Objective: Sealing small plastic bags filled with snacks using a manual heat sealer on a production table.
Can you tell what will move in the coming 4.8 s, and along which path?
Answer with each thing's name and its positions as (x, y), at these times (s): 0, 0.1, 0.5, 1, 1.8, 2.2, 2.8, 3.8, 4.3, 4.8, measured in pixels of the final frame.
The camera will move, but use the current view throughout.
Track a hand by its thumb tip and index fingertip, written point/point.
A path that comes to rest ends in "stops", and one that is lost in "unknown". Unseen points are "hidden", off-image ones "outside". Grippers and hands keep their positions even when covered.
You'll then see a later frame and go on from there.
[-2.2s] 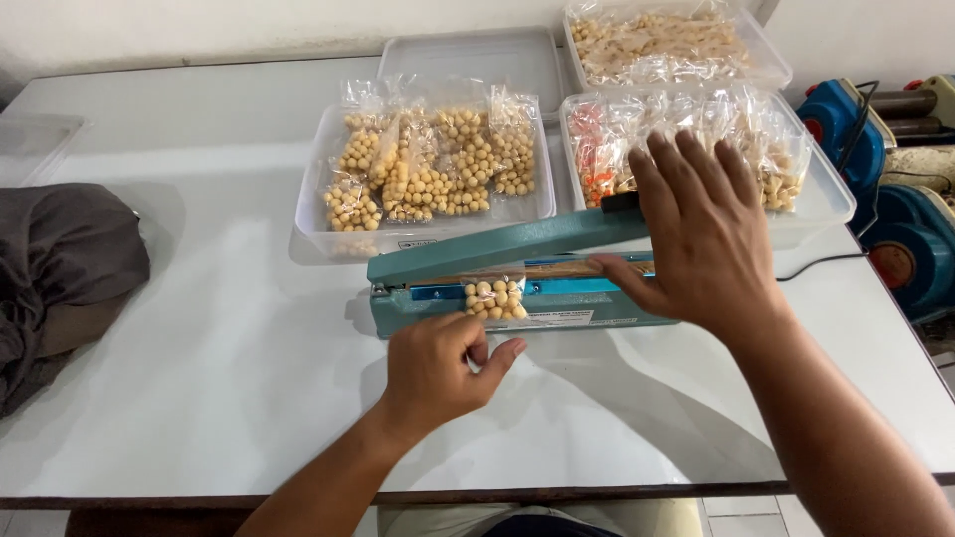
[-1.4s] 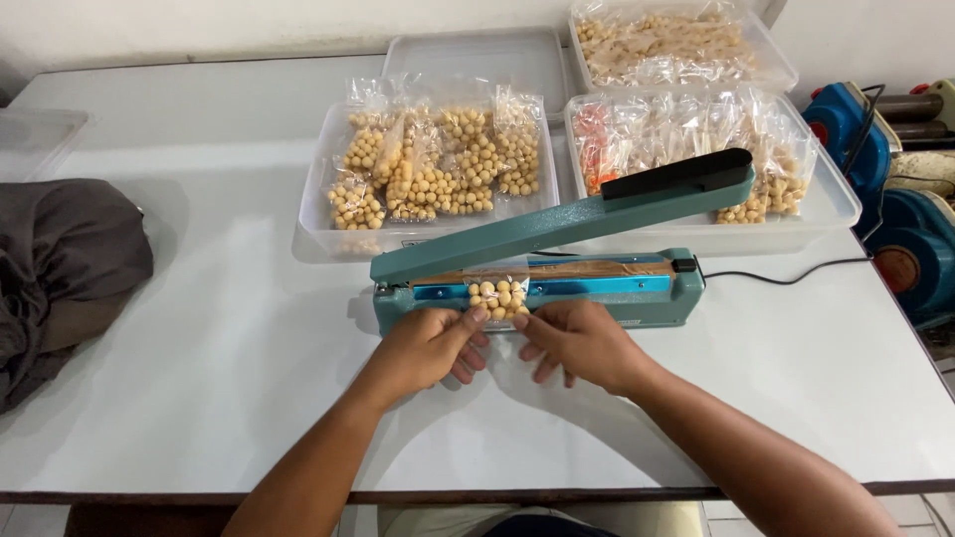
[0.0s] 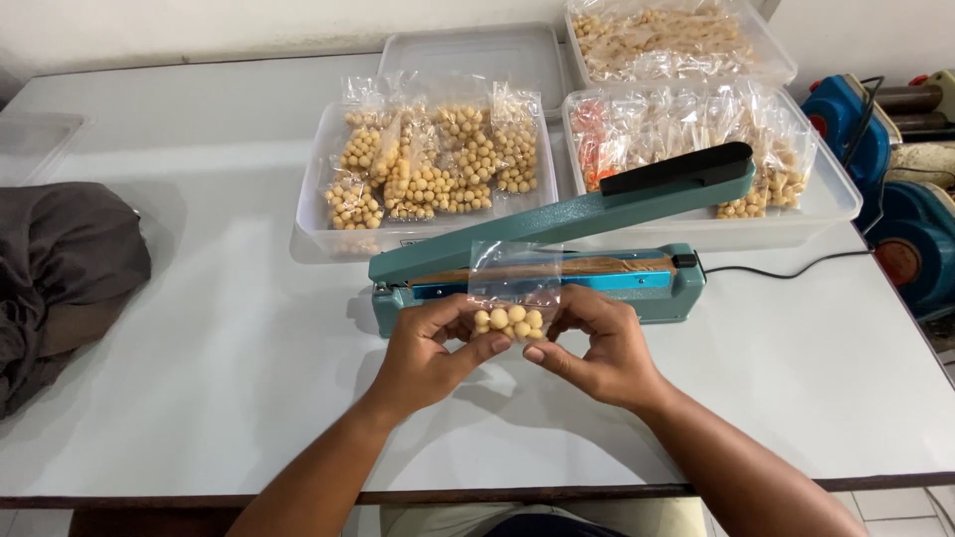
small clear bag of round snacks: (512, 301) (516, 304) (521, 304) (523, 309) (524, 354) (518, 359) (514, 363) (537, 369) (515, 364) (516, 359)
left hand: (511, 346)/(502, 310) (514, 344)/(505, 311) (518, 333)/(512, 315) (511, 328)/(509, 322) (521, 367)/(507, 338) (519, 345)/(506, 341) (520, 348)/(505, 346) (492, 354)/(530, 364) (499, 344)/(498, 357) (503, 341)/(502, 349)
right hand: (526, 349)/(538, 325) (528, 341)/(535, 324) (525, 336)/(530, 319) (530, 344)/(532, 320) (530, 332)/(526, 328) (526, 333)/(546, 309) (532, 348)/(530, 341) (547, 342)/(525, 347) (546, 359)/(535, 358) (548, 350)/(536, 350)

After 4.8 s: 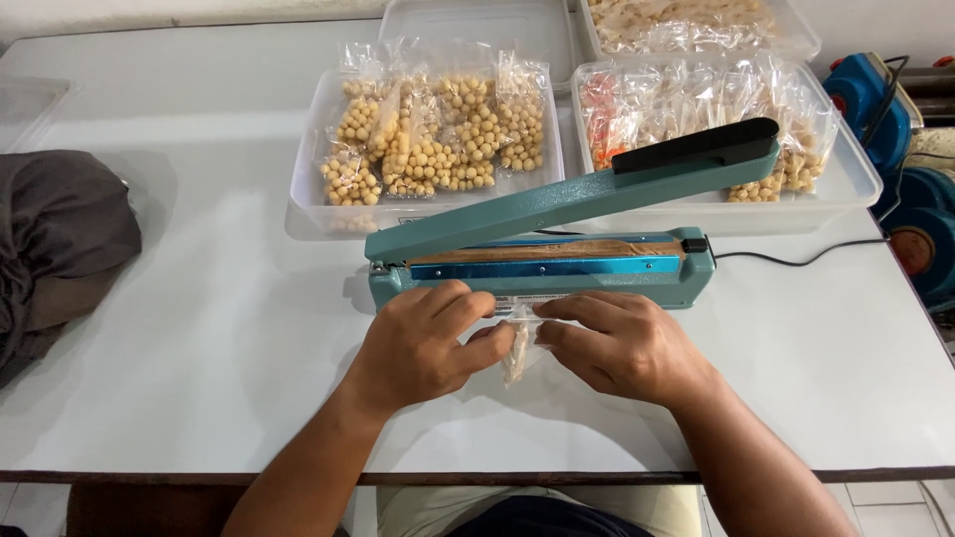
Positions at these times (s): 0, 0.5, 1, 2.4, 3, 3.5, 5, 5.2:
small clear bag of round snacks: (516, 346) (515, 350) (526, 351) (513, 300) (506, 330) (337, 121) hidden hidden
left hand: (503, 328)/(502, 336) (504, 329)/(517, 316) (533, 390)/(522, 354) (521, 324)/(515, 308) (496, 315)/(490, 298) (316, 95)/(303, 92) (571, 387)/(574, 355) (568, 389)/(571, 355)
right hand: (549, 337)/(537, 337) (548, 333)/(546, 333) (548, 338)/(566, 340) (532, 318)/(535, 301) (521, 339)/(523, 319) (529, 342)/(521, 318) (789, 163)/(817, 147) (754, 160)/(796, 184)

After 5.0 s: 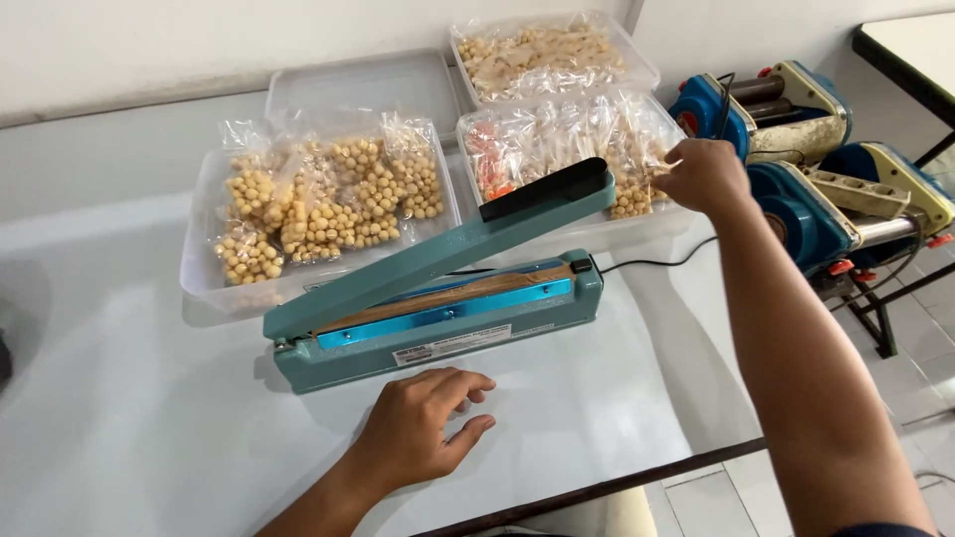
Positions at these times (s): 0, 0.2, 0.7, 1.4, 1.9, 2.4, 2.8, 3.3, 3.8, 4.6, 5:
small clear bag of round snacks: (652, 176) (645, 176) (651, 179) (459, 363) (448, 378) (450, 370) (452, 366) (455, 363) (464, 360) (453, 346) (457, 356)
left hand: (491, 424)/(489, 392) (490, 426)/(488, 392) (490, 428)/(488, 392) (498, 396)/(479, 332) (488, 388)/(466, 343) (481, 391)/(460, 357) (464, 372)/(449, 338) (477, 389)/(461, 355) (471, 383)/(457, 339) stops
right hand: (648, 180)/(668, 163) (623, 180)/(659, 196) (645, 149)/(654, 156) (484, 352)/(499, 342) (461, 354)/(468, 351) (466, 381)/(480, 330) (453, 394)/(475, 361) (486, 355)/(507, 306) (478, 353)/(484, 341) (470, 367)/(475, 327) (475, 352)/(479, 342)

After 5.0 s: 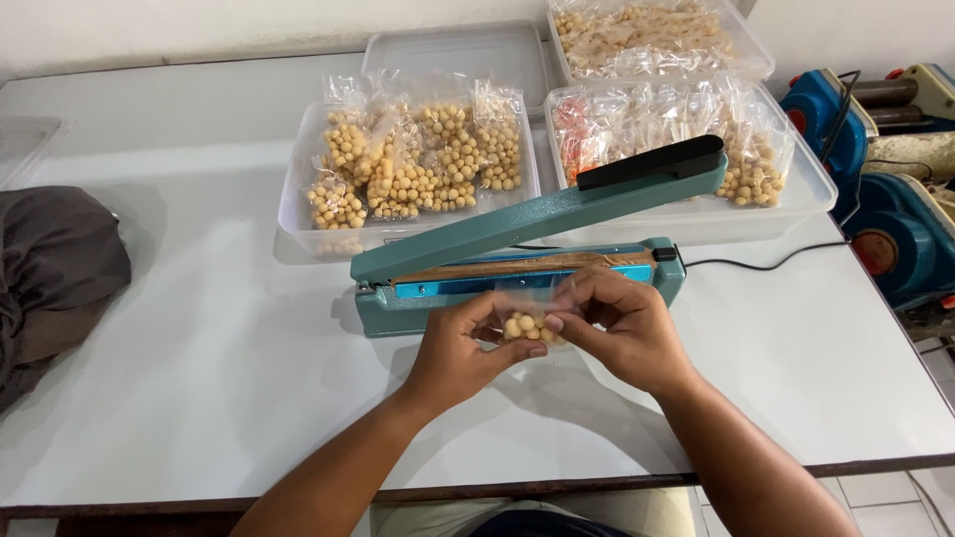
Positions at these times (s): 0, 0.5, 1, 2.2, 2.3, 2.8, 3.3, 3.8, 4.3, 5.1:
left hand: (544, 349)/(533, 306) (520, 312)/(516, 305) (504, 307)/(510, 300) (504, 298)/(510, 299) (500, 297)/(507, 301) (486, 297)/(498, 301) (485, 296)/(497, 293) (485, 298)/(495, 296) (478, 293)/(490, 294) (492, 298)/(507, 303)
right hand: (549, 319)/(554, 310) (554, 315)/(559, 306) (556, 320)/(554, 309) (555, 301)/(548, 294) (556, 302)/(549, 294) (554, 300)/(549, 295) (555, 298)/(548, 288) (564, 289)/(548, 289) (560, 291)/(547, 297) (558, 300)/(545, 295)

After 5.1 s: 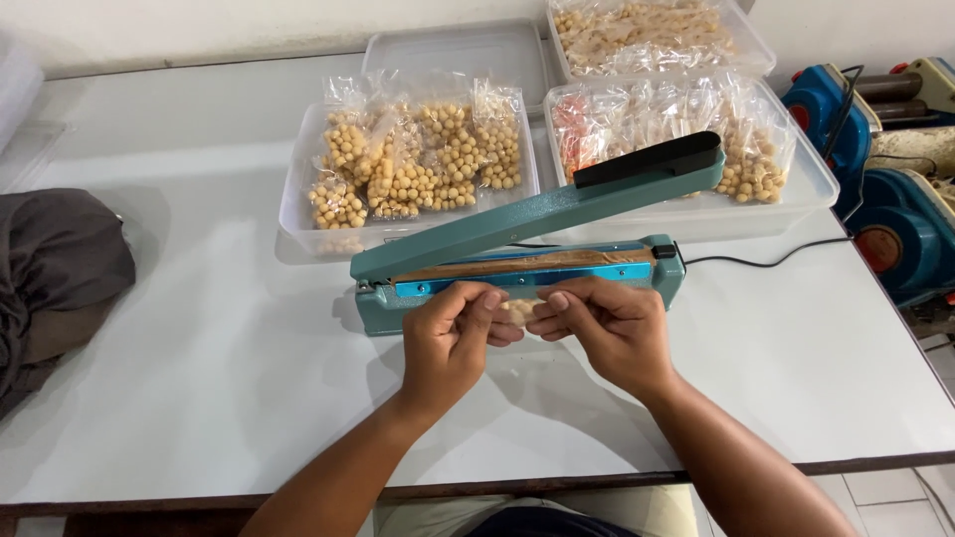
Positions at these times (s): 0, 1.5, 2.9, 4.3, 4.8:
left hand: (489, 296)/(504, 301) (526, 332)/(512, 303) (525, 322)/(518, 302) (484, 297)/(497, 313) (544, 349)/(525, 320)
right hand: (555, 298)/(543, 293) (568, 278)/(558, 297) (536, 315)/(541, 306) (548, 285)/(538, 307) (566, 278)/(563, 298)

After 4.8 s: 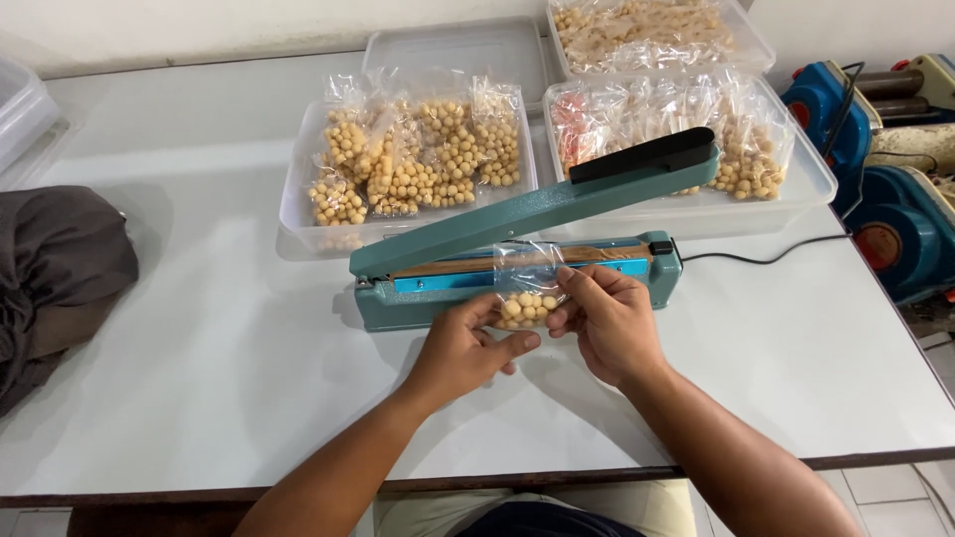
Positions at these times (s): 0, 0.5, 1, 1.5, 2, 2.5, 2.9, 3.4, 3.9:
small clear bag of round snacks: (527, 294) (518, 293) (529, 303) (532, 293) (505, 283) (496, 282) (491, 282) stops
left hand: (541, 342)/(522, 313) (528, 315)/(520, 321) (535, 327)/(530, 332) (539, 325)/(532, 331) (514, 306)/(510, 315) (500, 303)/(500, 315) (491, 303)/(500, 305) (486, 300)/(498, 307) (484, 298)/(497, 306)
right hand: (563, 273)/(560, 292) (571, 262)/(565, 275) (558, 278)/(559, 290) (563, 266)/(561, 281) (577, 259)/(577, 265) (621, 234)/(626, 227) (584, 195)/(616, 100) (568, 228)/(594, 152) (573, 240)/(595, 161)

